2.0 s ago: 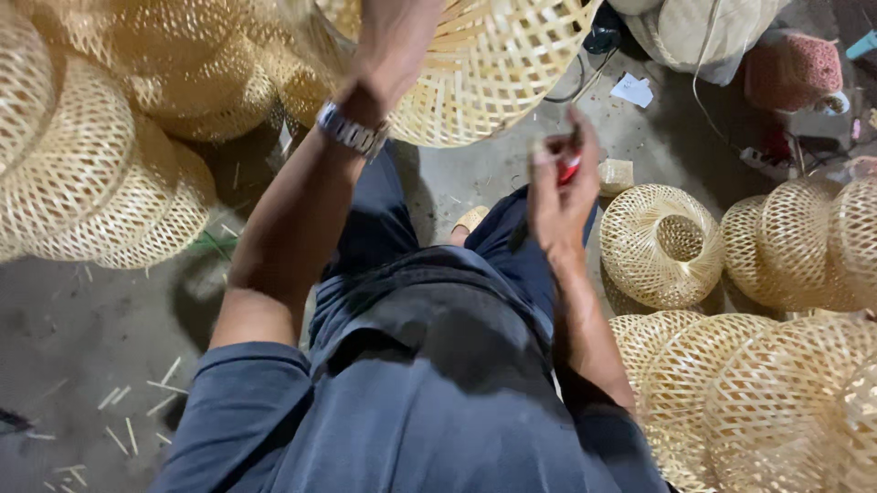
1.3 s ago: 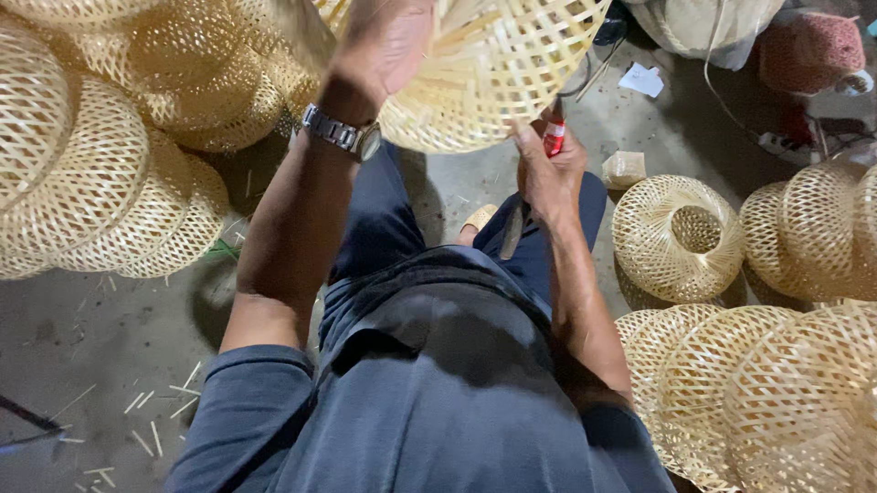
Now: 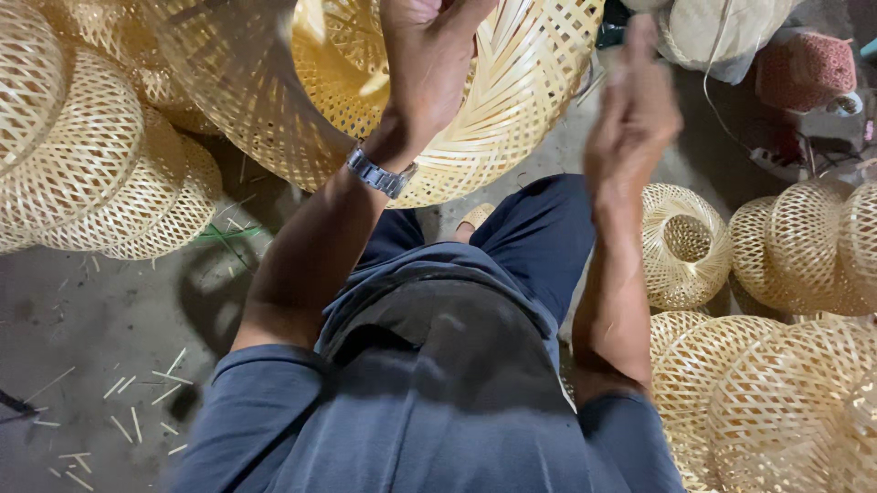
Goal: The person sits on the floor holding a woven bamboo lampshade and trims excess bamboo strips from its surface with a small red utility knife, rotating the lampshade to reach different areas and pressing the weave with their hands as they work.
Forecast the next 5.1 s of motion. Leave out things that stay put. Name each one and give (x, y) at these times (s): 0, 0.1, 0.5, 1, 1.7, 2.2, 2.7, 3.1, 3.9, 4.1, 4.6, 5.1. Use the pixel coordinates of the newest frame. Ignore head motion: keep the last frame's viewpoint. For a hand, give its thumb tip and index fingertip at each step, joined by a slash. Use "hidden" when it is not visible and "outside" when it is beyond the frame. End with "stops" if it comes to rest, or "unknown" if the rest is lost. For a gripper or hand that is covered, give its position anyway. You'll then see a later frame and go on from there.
large woven bamboo lampshade: (377, 48) (374, 47) (386, 51) (388, 49) (410, 47) (403, 43) (438, 53) (410, 45) (415, 45) (412, 43) (415, 10) (396, 51)
small red utility knife: hidden hidden (526, 127) (525, 122) (539, 128) (547, 128) (555, 128) (528, 115) (662, 169) (538, 127) (525, 139) (513, 150)
left hand: outside/(491, 10) outside/(489, 8) outside/(510, 2) outside/(514, 8) outside outside outside outside/(517, 17) outside/(508, 5) outside/(504, 17) outside outside/(465, 9)
right hand: (617, 66)/(631, 25) (655, 60)/(677, 23) (511, 142)/(554, 50) (506, 129)/(520, 72) (530, 143)/(583, 66) (530, 128)/(546, 81) (546, 136)/(597, 71) (508, 120)/(567, 41) (692, 68)/(723, 30) (531, 139)/(585, 70) (523, 175)/(507, 162) (500, 157)/(544, 88)

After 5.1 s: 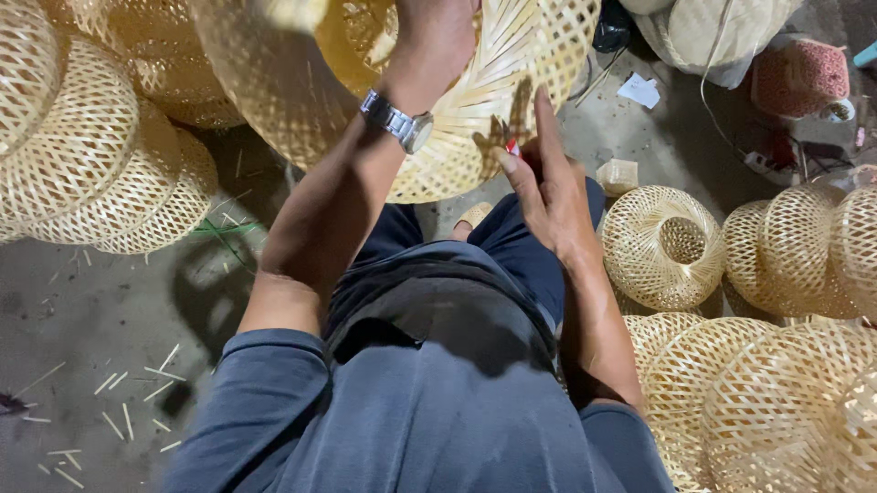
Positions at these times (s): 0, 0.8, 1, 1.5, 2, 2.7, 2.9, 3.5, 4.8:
large woven bamboo lampshade: (397, 48) (373, 48) (368, 51) (378, 50) (395, 54) (375, 54) (401, 77) (433, 133) (446, 129)
small red utility knife: (514, 149) (538, 159) (516, 140) (498, 137) (564, 170) (550, 117) (547, 120) (538, 171) (628, 156)
left hand: outside/(468, 8) outside/(484, 14) outside/(480, 15) outside/(489, 14) (465, 7)/(459, 23) (475, 5)/(470, 22) (477, 48)/(476, 64) (509, 162)/(517, 116) (484, 101)/(496, 105)
right hand: (502, 156)/(547, 88) (518, 97)/(535, 53) (496, 145)/(539, 73) (479, 142)/(491, 89) (562, 123)/(579, 80) (539, 110)/(569, 64) (538, 124)/(570, 72) (523, 186)/(545, 109) (604, 114)/(593, 121)

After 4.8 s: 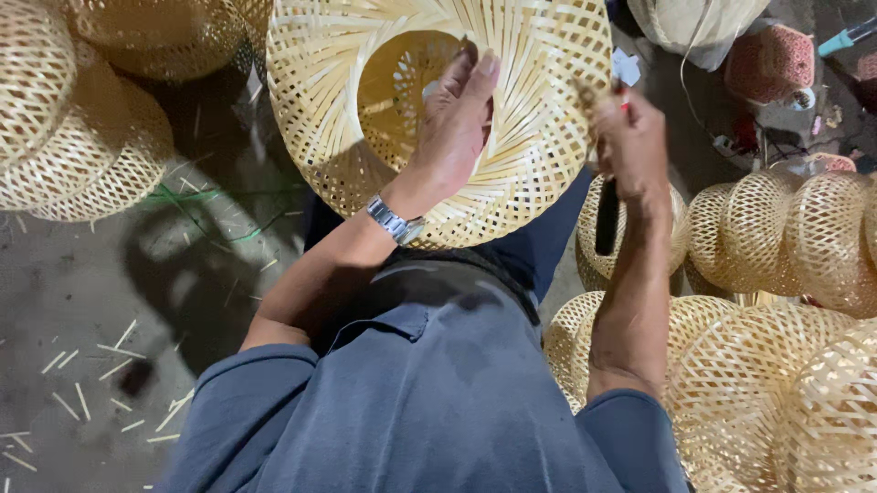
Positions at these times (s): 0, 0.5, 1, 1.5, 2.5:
large woven bamboo lampshade: (438, 99) (478, 54) (442, 43) (456, 19) outside
small red utility knife: (619, 137) (592, 163) (548, 198) (619, 122) (544, 161)
left hand: (481, 71)/(493, 76) outside/(497, 2) outside outside (485, 5)/outside
right hand: (600, 92)/(587, 98) (541, 142)/(583, 108) (578, 160)/(556, 137) (584, 97)/(627, 50) (563, 111)/(552, 77)

